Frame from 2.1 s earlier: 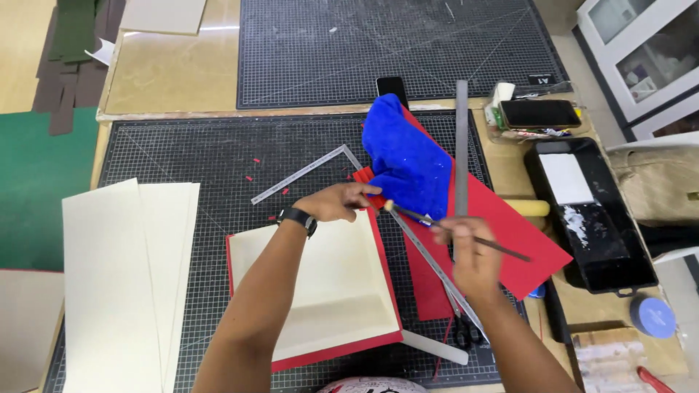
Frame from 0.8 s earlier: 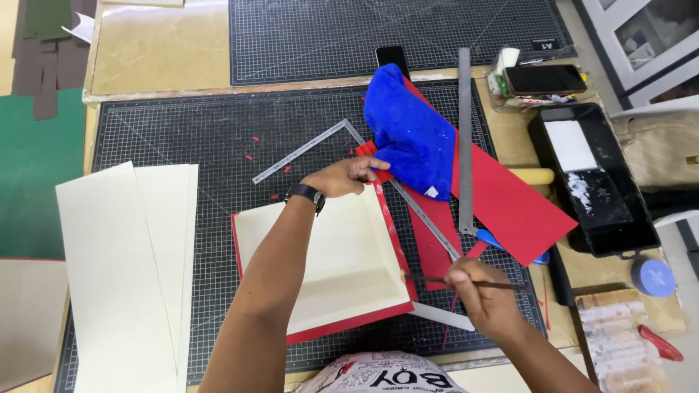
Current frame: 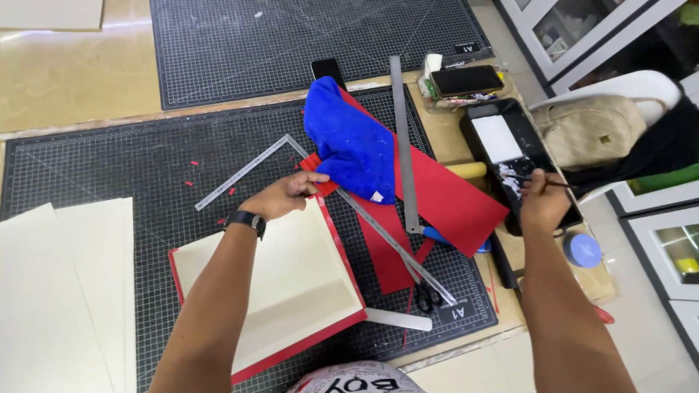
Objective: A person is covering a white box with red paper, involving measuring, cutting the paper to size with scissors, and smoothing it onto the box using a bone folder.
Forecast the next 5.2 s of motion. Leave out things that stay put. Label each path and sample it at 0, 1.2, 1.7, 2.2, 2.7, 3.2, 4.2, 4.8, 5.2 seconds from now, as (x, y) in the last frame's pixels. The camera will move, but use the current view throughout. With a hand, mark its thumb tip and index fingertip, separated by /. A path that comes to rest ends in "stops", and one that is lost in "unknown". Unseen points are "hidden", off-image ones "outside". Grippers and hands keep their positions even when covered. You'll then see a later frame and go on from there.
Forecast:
open box, red outside and white inside: (273, 284) (285, 289) stops
thin brown glue brush: (540, 181) (392, 247) (386, 260) (407, 273) (408, 297) (441, 268) (411, 247) (396, 254) (404, 250)
right hand: (541, 169)/(535, 179) (359, 241)/(359, 242) (355, 250)/(356, 257) (382, 272)/(383, 284) (380, 287)/(381, 298) (417, 261)/(411, 282) (389, 248)/(390, 265) (365, 251)/(363, 254) (385, 253)/(387, 267)

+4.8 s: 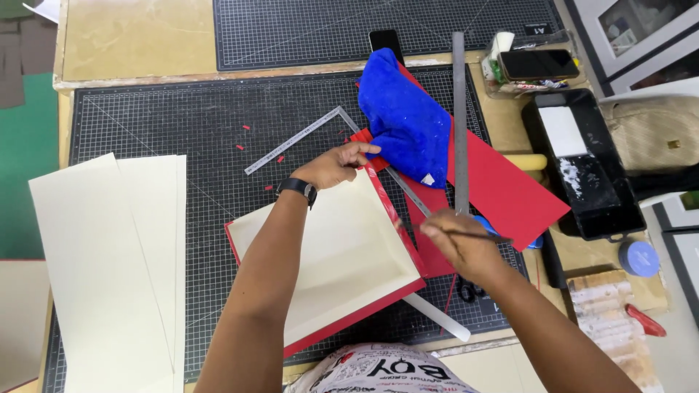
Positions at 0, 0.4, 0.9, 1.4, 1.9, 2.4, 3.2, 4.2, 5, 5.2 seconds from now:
thin brown glue brush: (455, 231) (464, 229) (454, 202) (424, 187) (430, 186) (416, 172) (413, 159) (393, 115) (399, 113) (399, 114)
left hand: (350, 178)/(378, 150) (349, 177)/(377, 148) (350, 176)/(377, 149) (349, 176)/(377, 149) (349, 175)/(378, 148) (351, 177)/(379, 146) (349, 178)/(374, 143) (351, 179)/(370, 141) (350, 182)/(366, 137) (350, 182)/(365, 138)
right hand: (424, 225)/(418, 228) (444, 229)/(442, 244) (436, 203)/(430, 220) (398, 182)/(395, 184) (407, 191)/(411, 202) (388, 170)/(389, 170) (396, 163)/(398, 176) (375, 116)/(377, 138) stops

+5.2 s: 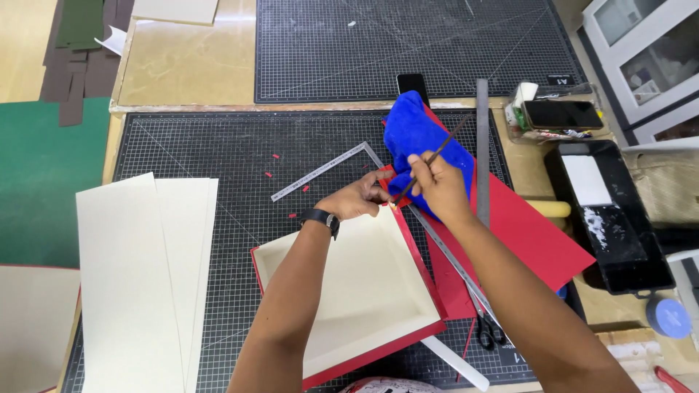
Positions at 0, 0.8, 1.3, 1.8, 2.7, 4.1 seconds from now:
open box, red outside and white inside: (349, 290) (348, 289) (350, 289) (349, 286) (347, 286) (317, 287)
thin brown glue brush: (433, 158) (444, 175) (466, 210) (587, 233) (639, 297) (639, 297)
blue cloth: (426, 144) (426, 144) (426, 144) (426, 144) (426, 144) (408, 256)
left hand: (377, 216)/(394, 174) (378, 217)/(396, 174) (386, 206)/(398, 175) (389, 184)/(397, 167) (416, 326)/(412, 310) (294, 306)/(283, 320)
right hand: (411, 157)/(412, 176) (423, 174)/(421, 190) (446, 210)/(444, 227) (567, 220)/(554, 228) (492, 216)/(491, 206) (382, 201)/(359, 192)

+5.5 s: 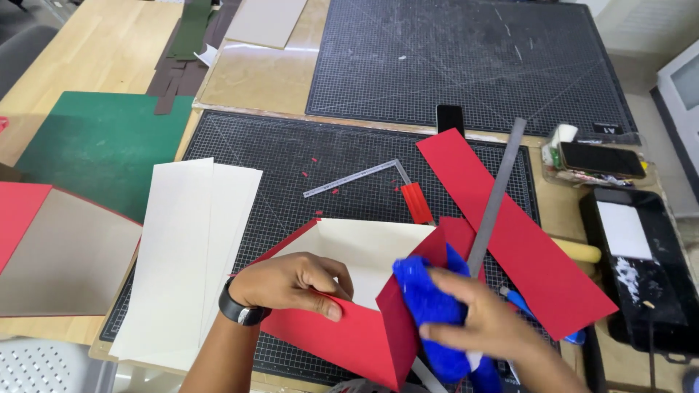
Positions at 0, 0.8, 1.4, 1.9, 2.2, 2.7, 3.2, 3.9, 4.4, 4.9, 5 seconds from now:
open box, red outside and white inside: (355, 293) (352, 298) (320, 261) (319, 262) (317, 263) (318, 261) (346, 248) (355, 241) stops
blue cloth: (439, 311) (472, 249) (438, 172) stops
white bone folder: (427, 377) (427, 377) (426, 375) (449, 317) (431, 262) (421, 317) (468, 347) (454, 345) stops
left hand: (337, 317)/(322, 319) (332, 332)/(331, 335) (345, 329)/(349, 325) (397, 276)/(375, 232) (394, 284)/(371, 240) (400, 262)/(379, 228) (375, 326)/(398, 296) (362, 315)/(362, 312) (360, 307)/(357, 310) (361, 312)/(360, 300) (340, 308)/(337, 300)
right hand: (420, 330)/(410, 277) (475, 208)/(491, 166) (414, 353)/(427, 354) (441, 317)/(440, 297) (418, 257)/(414, 258) (402, 316)/(396, 313) (452, 333)/(452, 308) (397, 325)/(381, 322) (397, 320)/(387, 311) (372, 314)/(368, 309) (375, 312)/(370, 309)

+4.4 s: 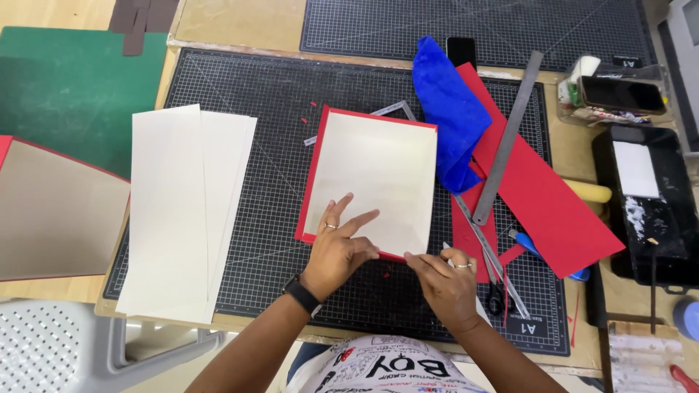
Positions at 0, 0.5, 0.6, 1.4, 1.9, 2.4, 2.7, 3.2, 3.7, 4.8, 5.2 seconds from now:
open box, red outside and white inside: (369, 182) (370, 183) (369, 183) (367, 182) (365, 180) (368, 181) (370, 180) (364, 183) (371, 191) (365, 184) (352, 190)
white bone folder: (471, 293) (471, 293) (471, 293) (471, 293) (471, 293) (471, 293) (471, 293) (471, 293) (485, 275) (476, 227) (472, 218)
left hand: (378, 252)/(375, 256) (379, 257)/(377, 245) (357, 254)/(353, 246) (320, 245)/(314, 240) (315, 241)/(308, 233) (316, 241)/(303, 235) (317, 242)/(305, 234) (344, 176)/(358, 132) (331, 141)/(330, 133) (312, 139)/(310, 131) (299, 142)/(295, 138)
right hand: (416, 263)/(406, 255) (390, 259)/(385, 255) (391, 257)/(385, 254) (341, 250)/(337, 245) (334, 248)/(330, 232) (411, 260)/(418, 258) (412, 259)/(419, 255) (473, 287)/(496, 271) (483, 278)/(489, 281) (466, 242)/(470, 221) (466, 229)/(469, 209)

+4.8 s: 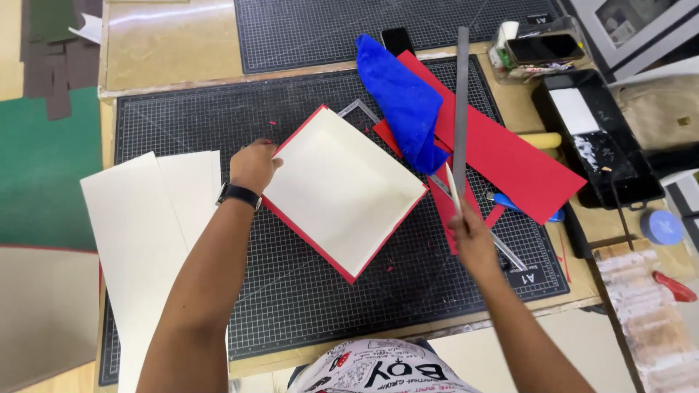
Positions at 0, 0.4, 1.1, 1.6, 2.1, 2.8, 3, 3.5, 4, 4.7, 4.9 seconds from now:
open box, red outside and white inside: (343, 193) (333, 202) (381, 225) (389, 222) (388, 225) (385, 228) (386, 232) (386, 230) (388, 226) stops
white bone folder: (459, 205) (454, 199) (426, 266) (424, 268) (413, 279) (425, 256) (426, 252) (425, 247) (424, 249) (392, 290) (408, 278)
left hand: (279, 164)/(274, 156) (268, 170)/(263, 167) (401, 263)/(392, 198) (416, 266)/(404, 198) (415, 263)/(400, 197) (417, 264)/(398, 198) (414, 270)/(399, 205) (414, 268)/(400, 202) (418, 263)/(400, 199) (417, 259)/(394, 201) (415, 256)/(393, 200)
right hand: (454, 221)/(451, 201) (452, 210)/(448, 190) (424, 277)/(415, 259) (419, 280)/(408, 259) (410, 283)/(392, 268) (418, 262)/(415, 238) (422, 255)/(416, 235) (423, 253)/(417, 232) (415, 247)/(408, 227) (402, 308)/(394, 304) (404, 284)/(395, 263)

